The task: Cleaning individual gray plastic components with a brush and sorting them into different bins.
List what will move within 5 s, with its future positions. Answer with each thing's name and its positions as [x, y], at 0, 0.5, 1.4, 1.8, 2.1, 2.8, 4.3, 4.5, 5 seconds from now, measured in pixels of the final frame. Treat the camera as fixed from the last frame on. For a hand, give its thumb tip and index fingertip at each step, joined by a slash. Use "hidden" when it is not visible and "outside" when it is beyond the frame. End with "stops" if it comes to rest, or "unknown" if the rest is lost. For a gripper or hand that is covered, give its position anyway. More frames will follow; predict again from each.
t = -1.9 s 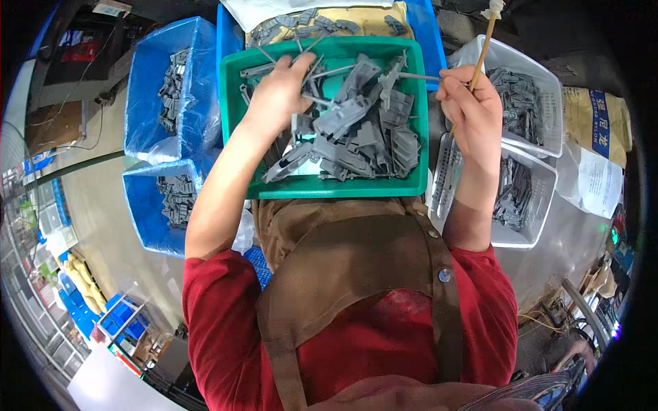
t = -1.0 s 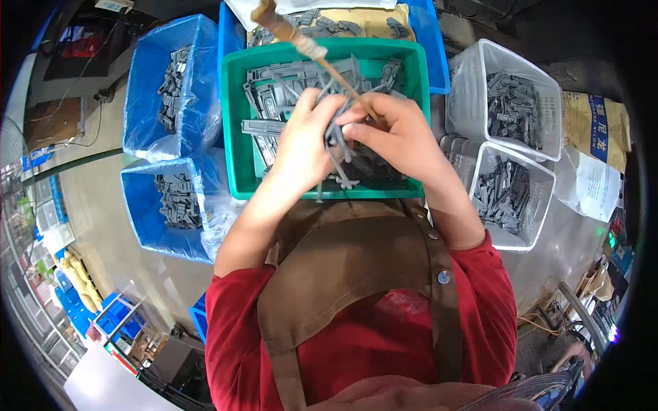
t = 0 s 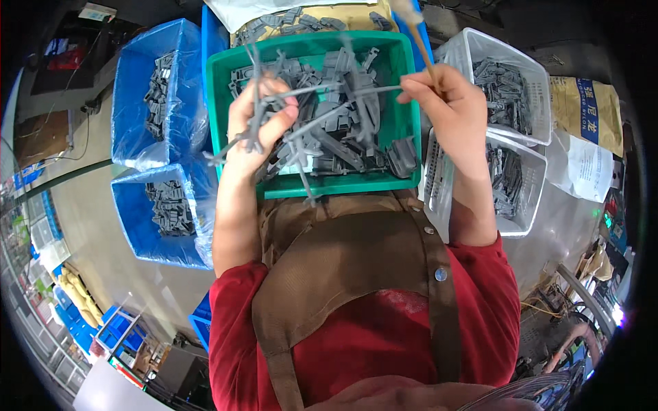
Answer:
wooden-handled brush: [419, 41] [300, 67] [320, 174] [357, 54] [232, 124] [316, 116] [311, 139] [305, 166] [290, 213]
bunch of gray plastic sprues: [262, 115] [308, 132] [269, 345] hidden hidden hidden hidden hidden hidden
gray plastic sprue: [360, 92] [328, 122] hidden hidden hidden hidden hidden hidden hidden
gray plastic sprue: hidden hidden hidden [343, 127] [269, 207] hidden hidden hidden hidden
gray hollow plastic housing: hidden hidden hidden hidden hidden hidden [225, 170] [224, 180] [205, 187]
left hand: [300, 112]/[292, 103] [330, 138]/[318, 122] [253, 344]/[254, 340] [174, 286]/[164, 280] [268, 231]/[262, 219] [218, 260]/[211, 248] [228, 178]/[212, 156] [218, 177]/[215, 163] [192, 196]/[188, 180]
right hand: [407, 85]/[409, 88] [349, 124]/[342, 114] [356, 179]/[361, 170] [367, 151]/[370, 137] [307, 193]/[302, 188] [359, 140]/[361, 139] [364, 158]/[366, 162] [360, 176]/[365, 173] [351, 192]/[351, 188]

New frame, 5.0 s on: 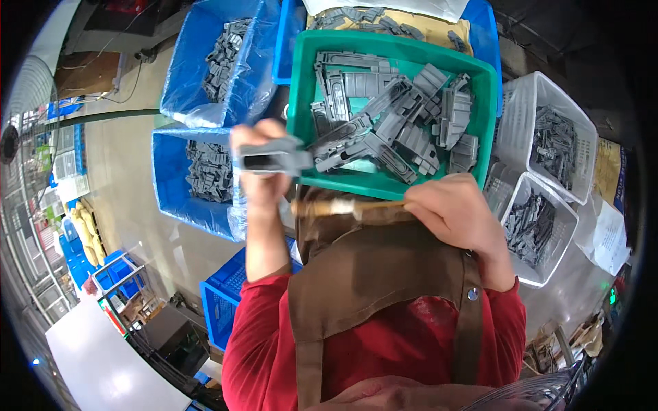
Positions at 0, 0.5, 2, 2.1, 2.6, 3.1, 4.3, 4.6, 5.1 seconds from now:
wooden-handled brush: [355, 207] [423, 100] [386, 197] [394, 205] [389, 169] [379, 148] [363, 185] [439, 94] [450, 89]
gray hollow plastic housing: hidden hidden [316, 157] [314, 155] [324, 147] [318, 148] [270, 143] hidden hidden
left hand: [258, 164]/[255, 146] [291, 169]/[279, 142] [311, 173]/[300, 154] [311, 172]/[299, 152] [316, 164]/[301, 142] [311, 161]/[277, 142] [256, 161]/[226, 160] [234, 161]/[214, 140] [386, 150]/[391, 123]
right hand: [419, 202]/[420, 198] [465, 152]/[459, 130] [447, 195]/[442, 186] [446, 201]/[441, 192] [440, 181]/[438, 172] [441, 172]/[437, 160] [429, 184]/[424, 175] [475, 155]/[468, 125] [473, 155]/[470, 121]

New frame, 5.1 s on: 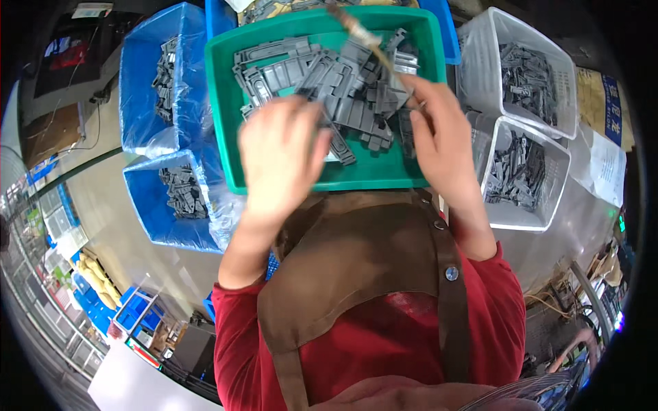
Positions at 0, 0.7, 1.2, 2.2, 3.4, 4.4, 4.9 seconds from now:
wooden-handled brush: [376, 49] [388, 107] [358, 159] [374, 162] [417, 129] [356, 151] [408, 107]
gray hollow plastic housing: hidden [314, 157] [279, 160] [218, 166] hidden hidden hidden
gray hollow plastic housing: hidden hidden hidden hidden [315, 115] [264, 127] hidden
left hand: [323, 136]/[318, 107] [319, 177]/[295, 151] [286, 181]/[258, 156] [218, 173]/[198, 165] [295, 111]/[324, 98] [243, 138]/[262, 118] [154, 198]/[143, 192]
right hand: [424, 116]/[409, 79] [430, 139]/[422, 126] [407, 161]/[396, 150] [419, 157]/[408, 145] [446, 150]/[435, 144] [415, 147]/[412, 139] [455, 128]/[454, 117]

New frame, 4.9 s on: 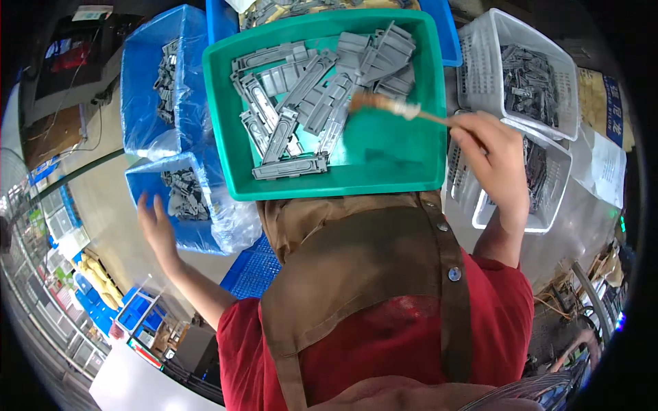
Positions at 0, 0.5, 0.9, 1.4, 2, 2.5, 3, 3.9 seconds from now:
wooden-handled brush: [413, 111] [464, 89] [403, 126] [374, 132] [463, 96] [483, 92] [394, 113] [357, 173]
gray hollow plastic housing: [389, 51] [395, 67] [322, 59] [304, 76] [160, 69] hidden hidden hidden
gray hollow plastic housing: [396, 82] [396, 82] [396, 82] [396, 82] [396, 82] [405, 65] [312, 117] [269, 135]
left hand: [157, 199]/[146, 193] [391, 62]/[375, 61] [307, 47]/[335, 51] [282, 74]/[310, 63] [168, 82]/[175, 71] [393, 102]/[403, 74] [310, 127]/[271, 134] [287, 153]/[235, 136]
right hand: [460, 133]/[458, 122] [483, 125]/[475, 119] [448, 138]/[444, 131] [424, 145]/[422, 137] [473, 132]/[464, 123] [493, 126]/[484, 116] [438, 138]/[431, 135] [414, 167]/[411, 159]

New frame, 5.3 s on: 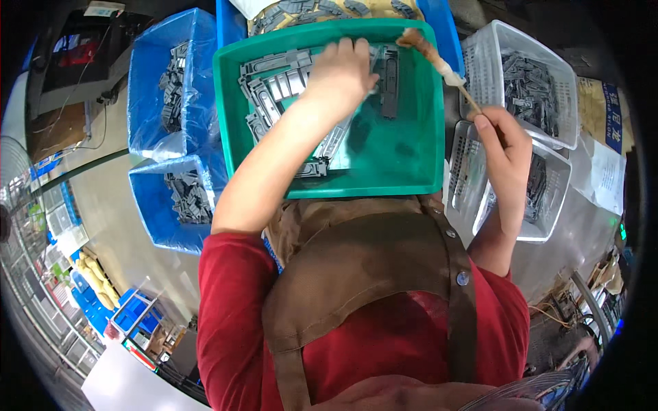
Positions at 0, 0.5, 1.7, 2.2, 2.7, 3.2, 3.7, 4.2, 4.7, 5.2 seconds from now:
wooden-handled brush: [453, 79] [434, 96] [387, 126] [402, 110] [417, 72] [436, 78] [425, 99] [382, 167] [382, 147] [371, 168]
gray hollow plastic housing: [365, 64] [345, 60] [296, 99] [261, 98] [198, 104] hidden hidden hidden hidden hidden
gray hollow plastic housing: [337, 131] [337, 131] [337, 131] [337, 131] [337, 131] [337, 131] [331, 137] [286, 133] [294, 150] [270, 143]
left hand: [368, 79]/[363, 46] [340, 44]/[351, 51] [286, 86]/[316, 94] [250, 87]/[265, 80] [207, 83]/[195, 66] [252, 100]/[233, 73] [338, 153]/[323, 123] [291, 143]/[282, 120] [296, 158]/[283, 135] [267, 160]/[256, 135]
right hand: [476, 121]/[474, 120] [471, 125]/[467, 123] [424, 135]/[422, 130] [430, 131]/[425, 127] [445, 108]/[440, 106] [459, 112]/[455, 111] [455, 126]/[451, 124] [433, 159]/[433, 154] [431, 150]/[428, 144] [424, 155]/[422, 151]

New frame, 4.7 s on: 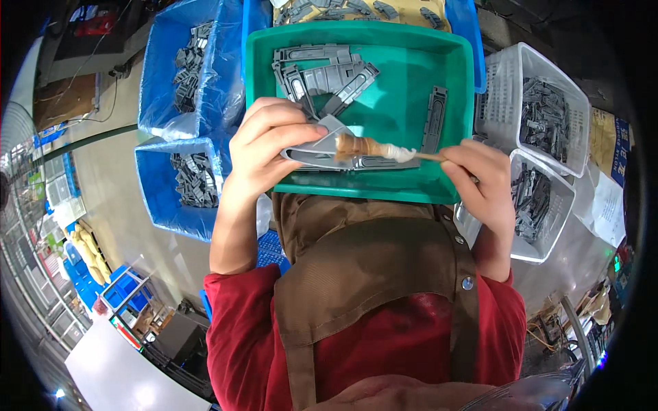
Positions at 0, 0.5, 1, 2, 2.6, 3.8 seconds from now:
wooden-handled brush: [406, 154] [393, 173] [403, 118] [436, 122] stops
gray hollow plastic housing: [321, 146] [294, 135] [188, 194] hidden hidden hidden
flat gray plastic cover: [314, 164] [314, 164] [314, 164] [425, 123] [412, 142] [547, 156]
flat gray plastic cover: [387, 163] [387, 163] [387, 163] [444, 142] [432, 154] [557, 154]
left hand: [321, 154]/[313, 129] [289, 152]/[282, 126] [264, 164]/[259, 131] [434, 141]/[449, 141] [417, 154]/[423, 159] [355, 103]/[360, 72]
right hand: [453, 163]/[451, 156] [445, 167]/[444, 163] [456, 137]/[447, 123] [448, 145]/[450, 123] [425, 145]/[424, 130] [559, 158]/[545, 133]

